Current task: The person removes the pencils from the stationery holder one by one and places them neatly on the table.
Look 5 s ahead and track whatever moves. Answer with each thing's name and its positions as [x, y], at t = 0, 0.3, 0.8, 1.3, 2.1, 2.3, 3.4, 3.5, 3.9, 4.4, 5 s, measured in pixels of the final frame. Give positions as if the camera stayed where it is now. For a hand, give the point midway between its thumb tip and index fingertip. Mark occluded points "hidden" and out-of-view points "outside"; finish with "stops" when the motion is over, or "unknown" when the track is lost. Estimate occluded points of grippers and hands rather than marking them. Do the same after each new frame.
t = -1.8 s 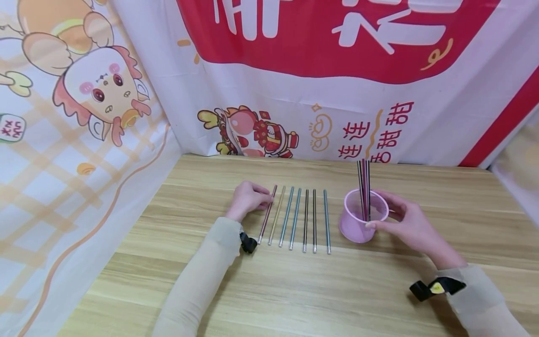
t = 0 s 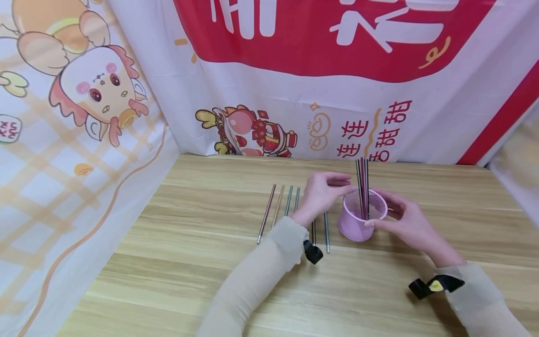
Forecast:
black pencil: [360, 189] [360, 189] [360, 188] [361, 189] [354, 186] [352, 184] [331, 162] [330, 160] [317, 162] [294, 169] [272, 174]
left hand: [350, 182] [354, 182] [355, 180] [356, 179] [350, 172] [348, 168] [323, 146] [320, 143] [309, 144] [286, 151] [266, 158]

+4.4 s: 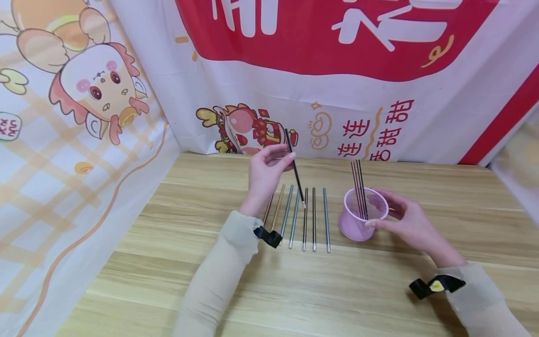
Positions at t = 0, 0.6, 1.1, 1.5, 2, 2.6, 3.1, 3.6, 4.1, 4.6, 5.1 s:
black pencil: [296, 168] [273, 173] [258, 188] [254, 202] [255, 205] stops
left hand: [287, 150] [267, 157] [260, 169] [258, 186] [258, 190] [259, 193] [260, 193] [258, 181] [286, 173] [326, 183] [347, 185]

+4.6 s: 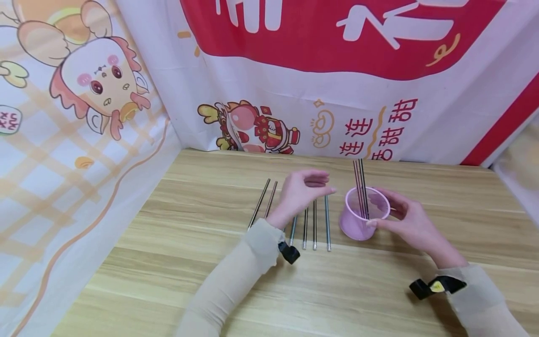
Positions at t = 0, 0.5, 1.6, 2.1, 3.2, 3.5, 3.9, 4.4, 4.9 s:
dark red pencil: [359, 189] [359, 189] [359, 189] [357, 185] [328, 159] [311, 159] [291, 161] [269, 165] [252, 173]
left hand: [328, 182] [350, 184] [355, 179] [352, 172] [317, 147] [302, 147] [285, 148] [264, 153] [248, 158]

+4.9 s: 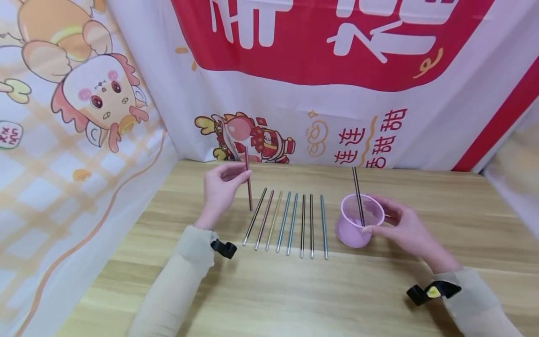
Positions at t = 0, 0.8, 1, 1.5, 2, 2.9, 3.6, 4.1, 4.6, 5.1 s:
dark red pencil: [248, 182] [234, 203] [239, 210] [243, 217] stops
left hand: [244, 167] [243, 185] [246, 194] [251, 203] [249, 202] [261, 179] [336, 188] [349, 191] [354, 191] [356, 192]

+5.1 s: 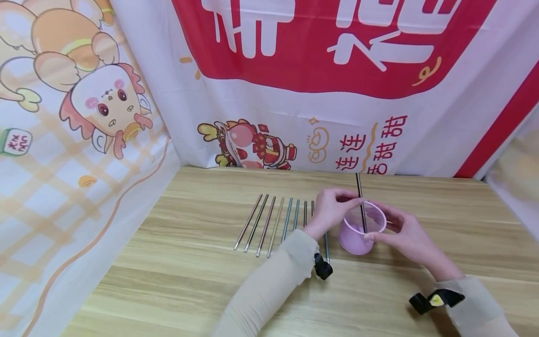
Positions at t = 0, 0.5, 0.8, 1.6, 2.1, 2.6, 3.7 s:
black pencil: [361, 202] [357, 190] [350, 178] [305, 165] [255, 177] [239, 205] [240, 220]
left hand: [357, 197] [352, 182] [344, 168] [299, 156] [256, 165] [242, 194] [242, 209]

